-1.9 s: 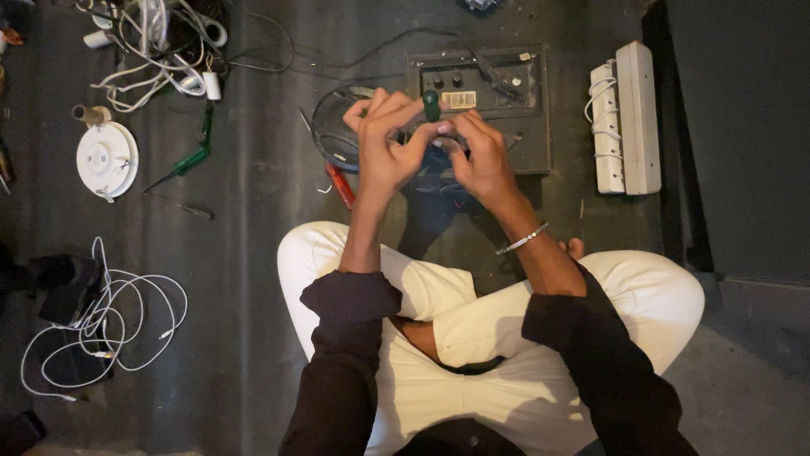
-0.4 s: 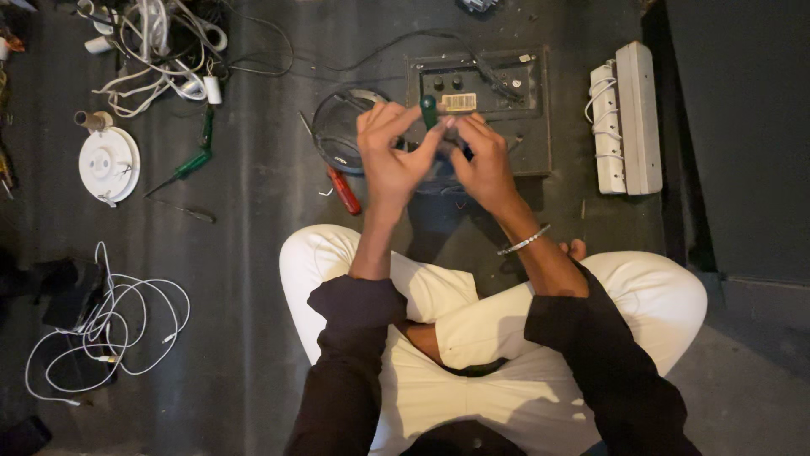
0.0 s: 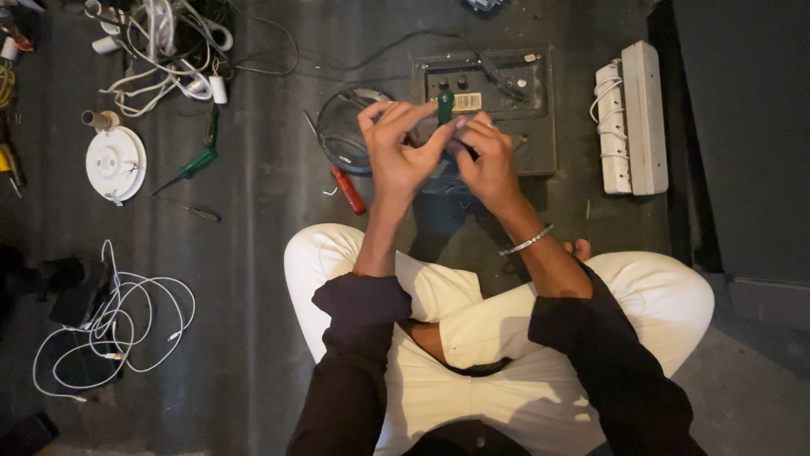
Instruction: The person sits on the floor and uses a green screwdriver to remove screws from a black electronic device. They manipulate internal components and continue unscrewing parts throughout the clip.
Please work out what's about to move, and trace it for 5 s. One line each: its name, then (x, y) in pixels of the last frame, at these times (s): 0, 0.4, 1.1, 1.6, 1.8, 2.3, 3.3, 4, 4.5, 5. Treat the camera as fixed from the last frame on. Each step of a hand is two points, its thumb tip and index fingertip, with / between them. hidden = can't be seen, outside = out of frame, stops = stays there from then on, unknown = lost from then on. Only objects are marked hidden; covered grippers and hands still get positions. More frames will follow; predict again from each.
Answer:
green-handled screwdriver: (445, 106) (450, 110) (449, 110) (521, 113) (498, 148) (489, 155) (494, 149) (505, 140) stops
black box-shaped electronic device: (487, 117) (487, 117) (487, 117) (487, 117) (487, 117) (483, 124) (479, 140) (489, 142) stops
left hand: (454, 126)/(440, 106) (455, 129)/(442, 106) (449, 130)/(446, 107) (425, 122)/(423, 90) (426, 122)/(437, 94) (429, 135)/(433, 115) (399, 112)/(396, 133) (448, 154)/(454, 136) (448, 139)/(454, 121) (434, 139)/(435, 135)
right hand: (453, 145)/(451, 134) (456, 144)/(458, 131) (450, 143)/(460, 133) (474, 122)/(472, 118) (466, 129)/(470, 125) (485, 119)/(484, 105) (481, 120)/(486, 106) (480, 121)/(475, 105) (482, 119)/(480, 104) (480, 124)/(475, 113)

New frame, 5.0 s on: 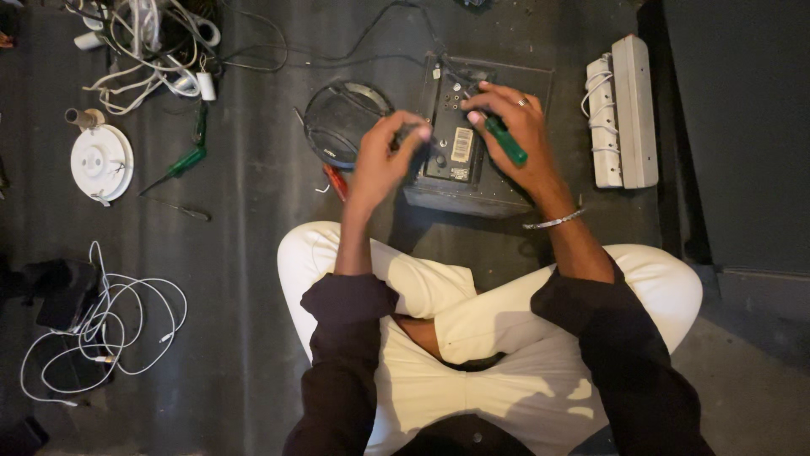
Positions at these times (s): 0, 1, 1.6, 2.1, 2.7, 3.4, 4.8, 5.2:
left hand: (425, 133)/(426, 129) (437, 165)/(448, 147) (430, 159)/(444, 138) (407, 133)/(402, 112) (448, 173)/(443, 150) (447, 153)/(437, 141) (443, 152)/(432, 138) (436, 152)/(435, 136)

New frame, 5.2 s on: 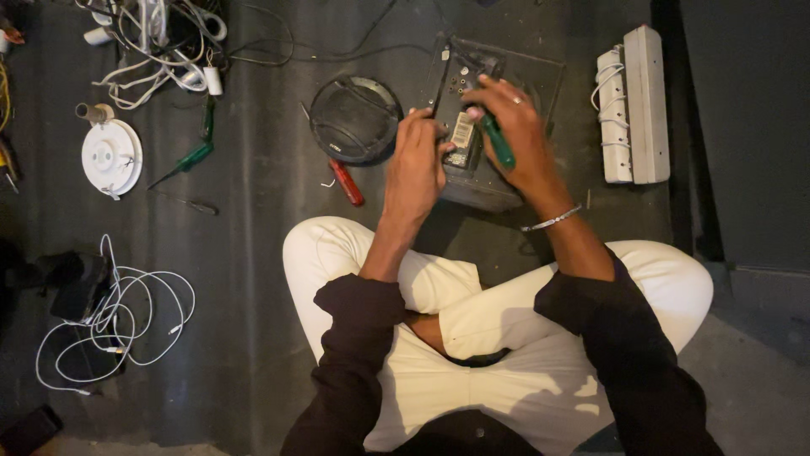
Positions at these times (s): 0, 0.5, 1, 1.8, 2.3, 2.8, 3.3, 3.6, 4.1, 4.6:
green-handled screwdriver: (494, 133) (477, 152) (477, 152) (476, 154) (476, 152) (476, 152) (476, 152) (475, 152) (492, 130) (482, 85)
left hand: (440, 146)/(439, 130) (441, 146)/(440, 130) (443, 144)/(440, 131) (446, 148)/(432, 137) (443, 141)/(438, 134) (418, 144)/(420, 131) (391, 111)/(389, 104) (390, 159)/(393, 150) (402, 120)/(410, 108) (417, 126)/(421, 115)
right hand: (475, 109)/(468, 98) (470, 139)/(454, 116) (464, 136)/(453, 113) (467, 139)/(451, 115) (463, 138)/(451, 111) (468, 136)/(452, 110) (468, 133)/(451, 115) (462, 132)/(451, 117) (462, 123)/(452, 115) (458, 126)/(449, 112)

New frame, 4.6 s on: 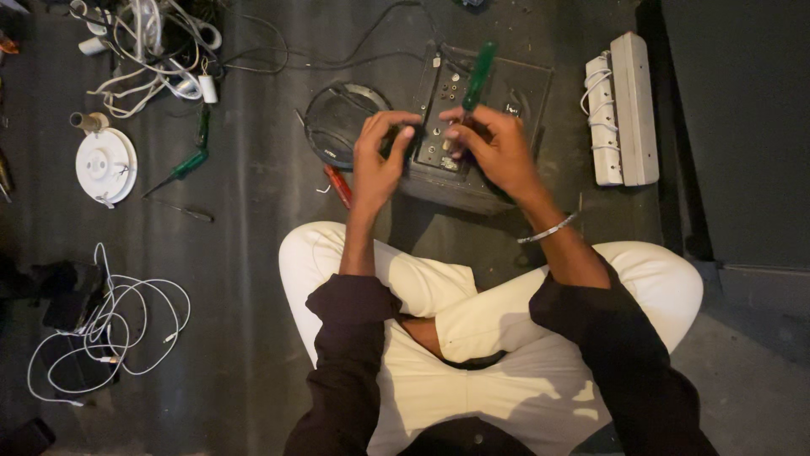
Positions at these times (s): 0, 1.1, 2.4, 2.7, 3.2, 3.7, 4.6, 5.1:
green-handled screwdriver: (475, 89) (472, 129) (464, 129) (464, 133) (488, 97) (478, 83) (480, 83) (484, 78)
left hand: (410, 131)/(414, 120) (467, 145)/(472, 121) (466, 154)/(464, 128) (475, 163)/(470, 131) (460, 159)/(449, 124) (466, 185)/(466, 170) (414, 129)/(413, 119) (414, 130)/(419, 117)
right hand: (451, 130)/(442, 116) (467, 174)/(471, 153) (470, 162)/(458, 154) (470, 168)/(459, 150) (472, 142)/(464, 129) (473, 124)/(461, 106) stops

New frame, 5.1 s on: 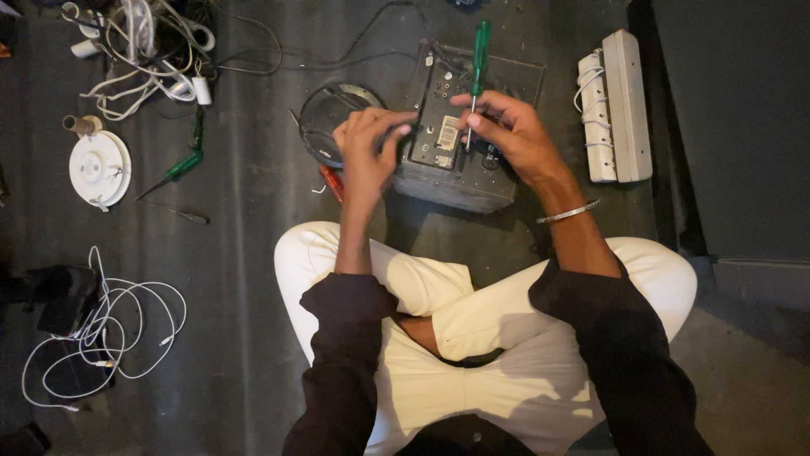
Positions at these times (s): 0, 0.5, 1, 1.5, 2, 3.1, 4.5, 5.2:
green-handled screwdriver: (477, 76) (466, 97) (449, 94) (463, 87) (471, 82) (477, 76) (498, 69) (496, 78)
left hand: (408, 129)/(413, 116) (402, 131)/(401, 116) (405, 132)/(407, 118) (431, 150)/(426, 137) (431, 148)/(419, 142) (428, 143)/(418, 136) (435, 127)/(425, 127) (432, 129)/(423, 129)
right hand: (469, 121)/(456, 103) (443, 127)/(434, 111) (438, 119)/(429, 115) (448, 112)/(440, 102) (453, 110)/(445, 100) (455, 105)/(447, 99) (471, 96)/(465, 97) (469, 96)/(463, 87)

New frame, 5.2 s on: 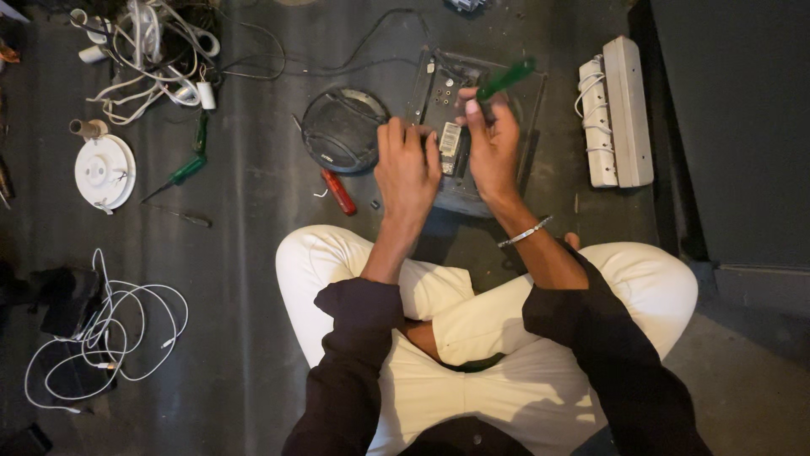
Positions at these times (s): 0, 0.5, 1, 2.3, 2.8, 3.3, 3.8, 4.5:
green-handled screwdriver: (496, 85) (504, 78) (519, 79) (489, 83) (498, 79) (497, 82) (494, 54) (482, 56)
black box-shaped electronic device: (471, 133) (471, 133) (467, 134) (474, 144) (476, 149) (475, 156) stops
left hand: (432, 135)/(424, 135) (432, 136)/(427, 131) (416, 117)/(414, 97) (410, 116)/(401, 72) (411, 122)/(417, 90) (424, 123)/(423, 86) (440, 124)/(440, 95) (445, 81)/(447, 68)
right hand: (470, 102)/(464, 94) (478, 91)/(468, 84) (495, 93)/(486, 89) (470, 102)/(462, 95) (477, 98)/(468, 93) (480, 95)/(472, 85) (480, 79)/(471, 67) (474, 79)/(467, 70)

